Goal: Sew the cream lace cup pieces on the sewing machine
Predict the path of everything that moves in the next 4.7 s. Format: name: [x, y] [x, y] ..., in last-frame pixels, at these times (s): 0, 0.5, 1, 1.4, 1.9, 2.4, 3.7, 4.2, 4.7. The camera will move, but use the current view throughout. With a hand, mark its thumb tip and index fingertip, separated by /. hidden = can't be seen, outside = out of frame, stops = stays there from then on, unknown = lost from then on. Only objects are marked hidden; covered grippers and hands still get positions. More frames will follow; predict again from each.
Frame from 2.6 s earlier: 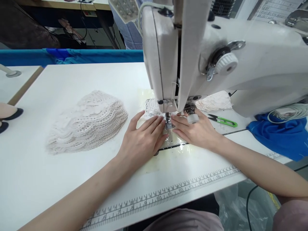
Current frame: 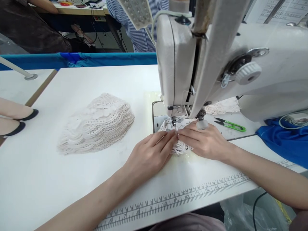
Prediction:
cream lace cup piece: [177, 135] [177, 136] [176, 133] [175, 127] [170, 121] [166, 117] [162, 122] [166, 154] [164, 153]
left hand: [172, 147]/[177, 138] [170, 147]/[177, 138] [169, 141]/[176, 132] [169, 144]/[176, 135] [175, 147]/[177, 136] [175, 142]/[175, 129] [175, 149]/[180, 140] [167, 134]/[164, 140] [175, 145]/[174, 143]
right hand: [186, 139]/[179, 138] [187, 140]/[181, 141] [184, 138]/[178, 136] [184, 138]/[179, 137] [184, 137]/[179, 135] [183, 133]/[177, 130] [188, 126]/[183, 123] [175, 154]/[177, 145] [181, 146]/[177, 139]

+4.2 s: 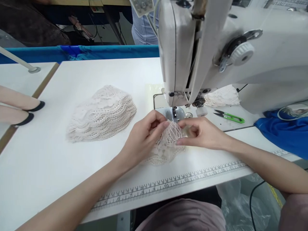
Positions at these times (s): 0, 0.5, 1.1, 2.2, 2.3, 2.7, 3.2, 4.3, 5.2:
cream lace cup piece: [167, 141] [165, 140] [169, 137] [170, 145] [169, 155] [170, 135] [165, 123] [164, 119] [160, 115]
left hand: [167, 122]/[165, 128] [175, 133]/[174, 132] [162, 137]/[165, 140] [173, 141]/[179, 140] [176, 142]/[176, 145] [173, 135]/[172, 119] [174, 134]/[178, 126] [172, 130]/[178, 122] [167, 139]/[172, 133]
right hand: [176, 141]/[177, 134] [181, 134]/[178, 127] [181, 131]/[177, 131] [186, 146]/[184, 146] [186, 141]/[184, 143] [179, 125]/[179, 128] [186, 124]/[177, 120] [189, 123]/[181, 119] [184, 123]/[179, 125]

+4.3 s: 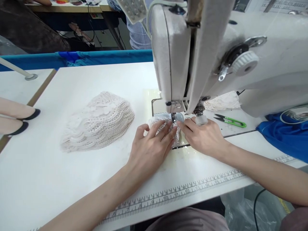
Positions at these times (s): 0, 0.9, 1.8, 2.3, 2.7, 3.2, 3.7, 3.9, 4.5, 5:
cream lace cup piece: [163, 125] [158, 121] [167, 126] [163, 120] [162, 123] [159, 118] [160, 118] [160, 117] [159, 113] [158, 112]
left hand: [172, 137]/[178, 128] [166, 147]/[171, 140] [171, 129]/[175, 128] [172, 138]/[177, 132] [170, 139]/[177, 132] [169, 132]/[176, 127] [170, 141]/[178, 133] [171, 139]/[177, 131] [172, 135]/[177, 127] [171, 137]/[176, 129]
right hand: [189, 129]/[181, 124] [184, 130]/[178, 131] [178, 123]/[179, 124] [183, 129]/[180, 132] [185, 130]/[181, 133] [184, 128]/[179, 127] [183, 132]/[179, 130] [182, 131]/[179, 128] [183, 127]/[179, 125] [186, 126]/[181, 126]

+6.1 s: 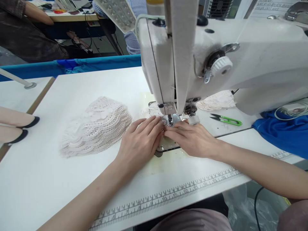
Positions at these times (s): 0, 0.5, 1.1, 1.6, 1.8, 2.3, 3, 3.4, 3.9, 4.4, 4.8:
cream lace cup piece: [155, 113] [175, 132] [177, 127] [178, 126] [178, 123] [177, 122] [177, 120] [177, 118] [179, 118] [178, 117] [175, 166]
left hand: [163, 134]/[165, 124] [160, 136]/[170, 129] [165, 141]/[176, 133] [165, 141]/[177, 134] [166, 143]/[176, 136] [165, 142]/[176, 134] [165, 138]/[173, 131] [164, 134]/[170, 127] [164, 130]/[169, 123] [164, 130]/[167, 120] [168, 139]/[172, 141]
right hand: [178, 134]/[169, 133] [177, 137]/[176, 137] [178, 128]/[179, 125] [180, 130]/[177, 128] [184, 131]/[178, 134] [185, 130]/[177, 132] [185, 130]/[176, 132] [182, 128]/[174, 128] [185, 127]/[173, 125] [184, 127]/[175, 122] [180, 149]/[177, 145]

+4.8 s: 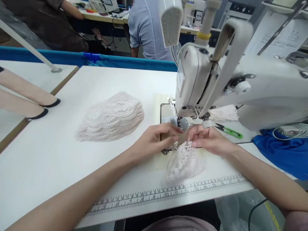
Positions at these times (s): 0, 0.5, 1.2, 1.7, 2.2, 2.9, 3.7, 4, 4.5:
cream lace cup piece: [184, 162] [185, 156] [181, 158] [180, 158] [178, 159] [179, 159] [175, 148] stops
left hand: [179, 138]/[181, 140] [180, 150]/[176, 147] [176, 147]/[172, 144] [173, 146]/[171, 145] [172, 144]/[172, 144] [172, 145]/[172, 146] [167, 135]/[171, 138] [165, 134]/[168, 139] [163, 133]/[166, 140]
right hand: [190, 147]/[188, 143] [197, 134]/[197, 129] [187, 140]/[182, 133] [187, 141]/[182, 133] [187, 139]/[186, 137] [187, 138]/[186, 136] [185, 162]/[181, 162] [187, 168]/[180, 167] [186, 172]/[181, 172]

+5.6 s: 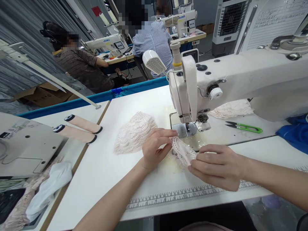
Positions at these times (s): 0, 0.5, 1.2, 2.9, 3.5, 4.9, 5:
cream lace cup piece: [182, 153] [177, 151] [137, 208] [141, 131] stops
cream lace cup piece: [232, 108] [232, 108] [232, 108] [225, 110] [191, 144] [189, 162] [189, 162]
left hand: [171, 139]/[173, 144] [172, 136]/[175, 134] [145, 200]/[154, 177] unknown
right hand: [198, 171]/[193, 172] [197, 148]/[191, 148] [140, 194]/[132, 201] [220, 109]/[221, 111] [188, 164]/[190, 167] [195, 147]/[190, 145] [195, 148]/[189, 146]

